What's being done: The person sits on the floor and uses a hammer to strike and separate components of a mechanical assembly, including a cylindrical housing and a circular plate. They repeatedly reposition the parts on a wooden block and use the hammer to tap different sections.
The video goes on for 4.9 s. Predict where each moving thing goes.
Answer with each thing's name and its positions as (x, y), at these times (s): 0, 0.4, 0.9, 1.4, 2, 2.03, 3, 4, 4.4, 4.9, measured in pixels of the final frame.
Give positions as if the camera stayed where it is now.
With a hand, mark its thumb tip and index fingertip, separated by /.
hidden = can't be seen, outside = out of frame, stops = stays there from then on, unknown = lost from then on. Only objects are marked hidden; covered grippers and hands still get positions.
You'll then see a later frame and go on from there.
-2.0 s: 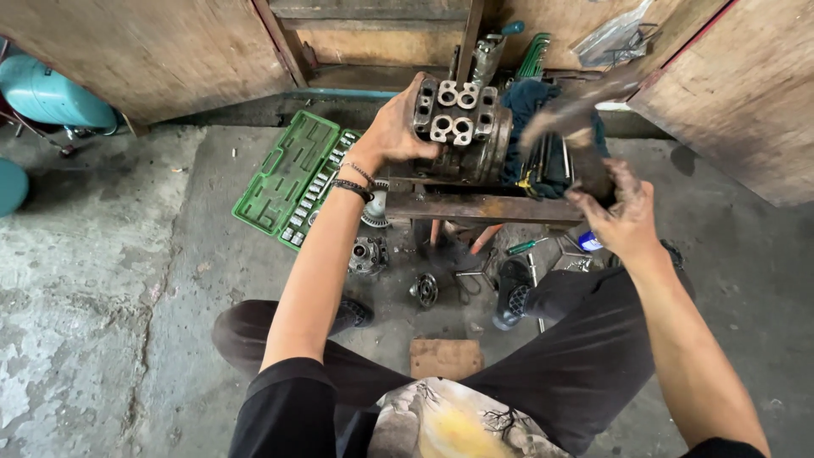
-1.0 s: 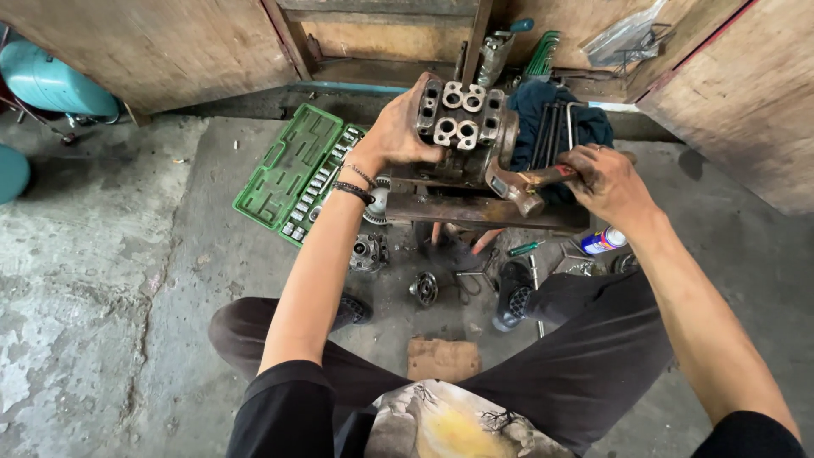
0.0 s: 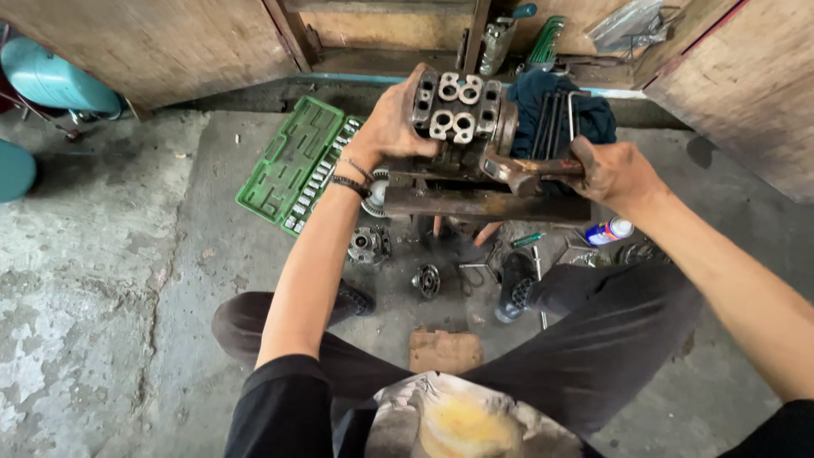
metal compressor housing: (462, 121) (463, 122) (465, 122) (459, 120) (458, 151) (459, 153) (454, 176) (461, 147) (452, 151) (454, 159)
claw hammer: (562, 168) (575, 170) (580, 174) (622, 166) (577, 131) (576, 130) (573, 138) stops
left hand: (434, 149)/(424, 67) (434, 147)/(424, 68) (439, 147)/(429, 67) (432, 151)/(424, 64) (440, 200)/(439, 115) (441, 202)/(439, 119) (433, 227)/(434, 150) (426, 182)/(435, 161) (404, 206)/(431, 155) (417, 204)/(445, 170)
right hand: (568, 169)/(582, 161) (590, 176)/(601, 158) (595, 181)/(613, 160) (620, 202)/(629, 217) (573, 145)/(592, 146) (571, 146)/(592, 146) (512, 160)/(488, 175) (479, 171)/(514, 112) (476, 166)/(498, 124) (487, 167)/(491, 132)

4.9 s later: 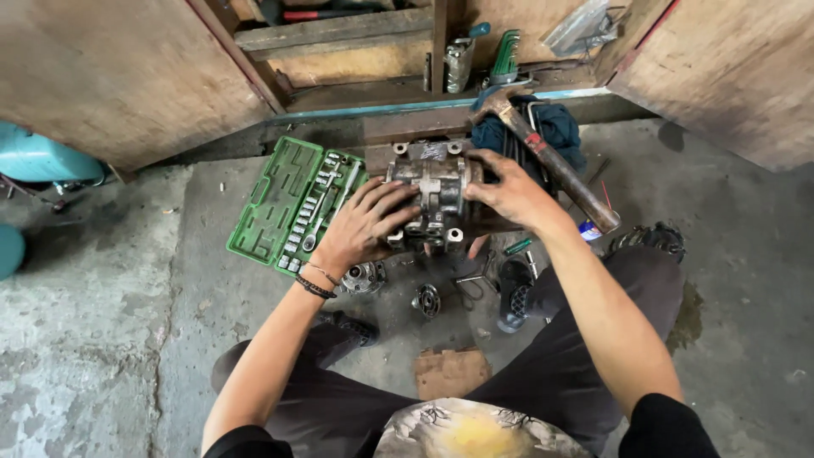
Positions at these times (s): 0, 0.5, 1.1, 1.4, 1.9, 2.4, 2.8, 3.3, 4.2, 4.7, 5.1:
metal compressor housing: (429, 191) (427, 197) (437, 190) (440, 197) (447, 202) (452, 200) (443, 196) (426, 200) (432, 145) (434, 151) (424, 147)
left hand: (401, 240)/(420, 206) (417, 254)/(422, 172) (418, 250)/(424, 168) (428, 255)/(448, 158) (423, 250)/(449, 159) (424, 243)/(447, 162) (430, 242)/(440, 149) (440, 251)/(379, 198) (430, 184)/(410, 175) (427, 186)/(416, 203) (416, 186)/(415, 193)
right hand: (463, 193)/(462, 158) (446, 201)/(459, 175) (472, 243)/(467, 157) (460, 258)/(462, 159) (459, 254)/(465, 164) (452, 250)/(463, 164) (453, 247)/(467, 160) (447, 250)/(461, 166) (468, 188)/(435, 83) (464, 191)/(443, 96) (450, 188)/(423, 85)

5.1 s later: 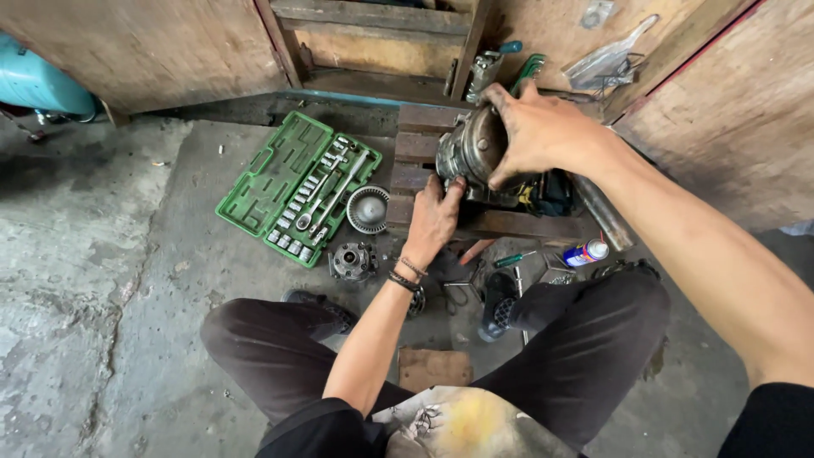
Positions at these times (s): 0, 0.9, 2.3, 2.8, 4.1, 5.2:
metal compressor housing: (477, 150) (479, 150) (490, 169) (493, 165) stops
claw hammer: (582, 187) (582, 187) (565, 183) (584, 177) (550, 228) (619, 225)
left hand: (460, 186)/(452, 194) (457, 183)/(447, 202) (502, 196)/(534, 113) (491, 177)/(530, 113) (501, 179)/(533, 111) (491, 175)/(534, 106)
right hand: (499, 194)/(492, 92) (483, 181)/(478, 100) (561, 202)/(586, 185) (572, 212)/(582, 193) (557, 227)/(530, 228) (626, 252)/(632, 223)

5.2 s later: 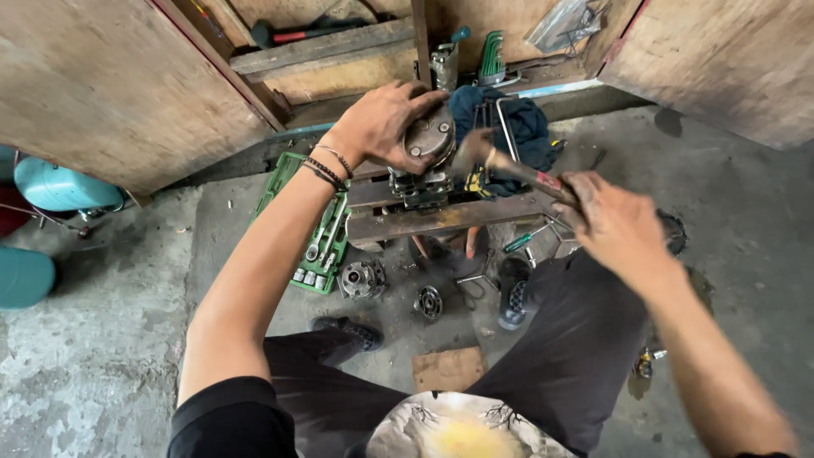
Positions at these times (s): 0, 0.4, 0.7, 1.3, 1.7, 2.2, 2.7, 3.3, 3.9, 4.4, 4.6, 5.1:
metal compressor housing: (424, 151) (424, 152) (420, 152) (414, 150) (410, 151) (406, 157) (409, 152) (410, 152) (417, 150) (413, 150) (414, 151) (420, 142)
claw hammer: (547, 184) (542, 166) (513, 149) (482, 133) (464, 125) (454, 124) (442, 135) (484, 121) (470, 109) (458, 119) (451, 121) (510, 116)
left hand: (423, 164)/(444, 88) (410, 164)/(446, 96) (406, 163)/(440, 96) (406, 166)/(425, 91) (410, 169)/(418, 97) (408, 173)/(417, 98) (409, 176)/(418, 96) (415, 173)/(415, 90) (418, 172)/(418, 90) (417, 173)/(415, 92) (419, 172)/(415, 89) (437, 176)/(424, 81)
right hand: (566, 211)/(564, 180) (593, 150)/(540, 132) (570, 121)/(523, 102) (504, 92)/(498, 66) (475, 75)/(475, 70) (452, 81)/(463, 72) (451, 101)/(456, 76) (506, 74)/(508, 50) (466, 70)/(467, 62) (458, 82)/(463, 66) (459, 79)/(463, 63) (524, 85)/(540, 71)

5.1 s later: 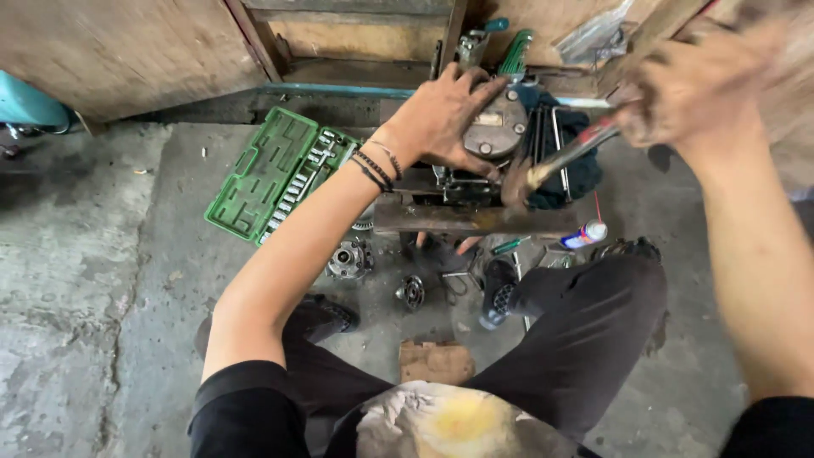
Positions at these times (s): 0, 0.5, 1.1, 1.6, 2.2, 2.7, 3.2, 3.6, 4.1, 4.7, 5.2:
claw hammer: (604, 131) (598, 187) (553, 215) (555, 221) (546, 229) (568, 185) (539, 180) (542, 187) stops
left hand: (493, 177)/(503, 73) (508, 166)/(489, 69) (501, 162)/(480, 83) (501, 153)/(478, 74) (499, 152)/(472, 80) (484, 174)/(482, 59) (472, 205)/(429, 109) (474, 190)/(437, 111) (468, 190)/(439, 114) stops
right hand: (619, 100)/(640, 89) (602, 202)/(583, 219) (552, 230)/(546, 207) (564, 224)/(544, 249) (552, 232)/(530, 238) (567, 180)/(565, 184) (537, 188)/(552, 200) (494, 144)/(540, 86) (454, 154)/(461, 73) (516, 164)/(439, 102) (512, 159)/(440, 95)

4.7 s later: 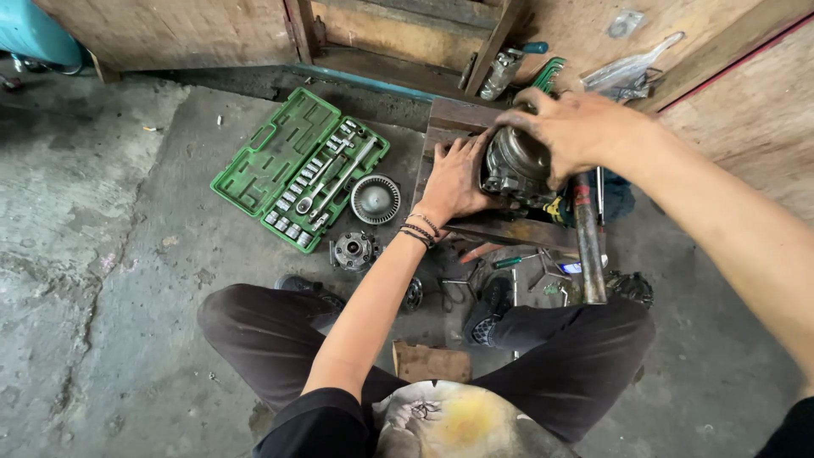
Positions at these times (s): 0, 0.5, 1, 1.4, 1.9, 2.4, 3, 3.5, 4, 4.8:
metal compressor housing: (523, 160) (521, 156) (520, 163) (528, 170) (524, 175) (517, 166) (509, 159) (505, 160) (508, 164) (510, 158)
left hand: (504, 199)/(491, 126) (505, 202)/(487, 124) (508, 210)/(482, 137) (512, 213)/(489, 139) (502, 220)/(489, 140) (477, 205)/(470, 115) (470, 191)/(473, 106) (484, 192)/(465, 110) (484, 193)/(466, 114) (483, 184)/(464, 105)
right hand: (569, 188)/(501, 116) (564, 183)/(502, 109) (561, 192)/(506, 115) (573, 199)/(517, 122) (562, 218)/(525, 129) (542, 232)/(552, 154) (520, 214)/(550, 150) (530, 217)/(556, 147) (529, 204)/(556, 139) (549, 202)/(566, 123)

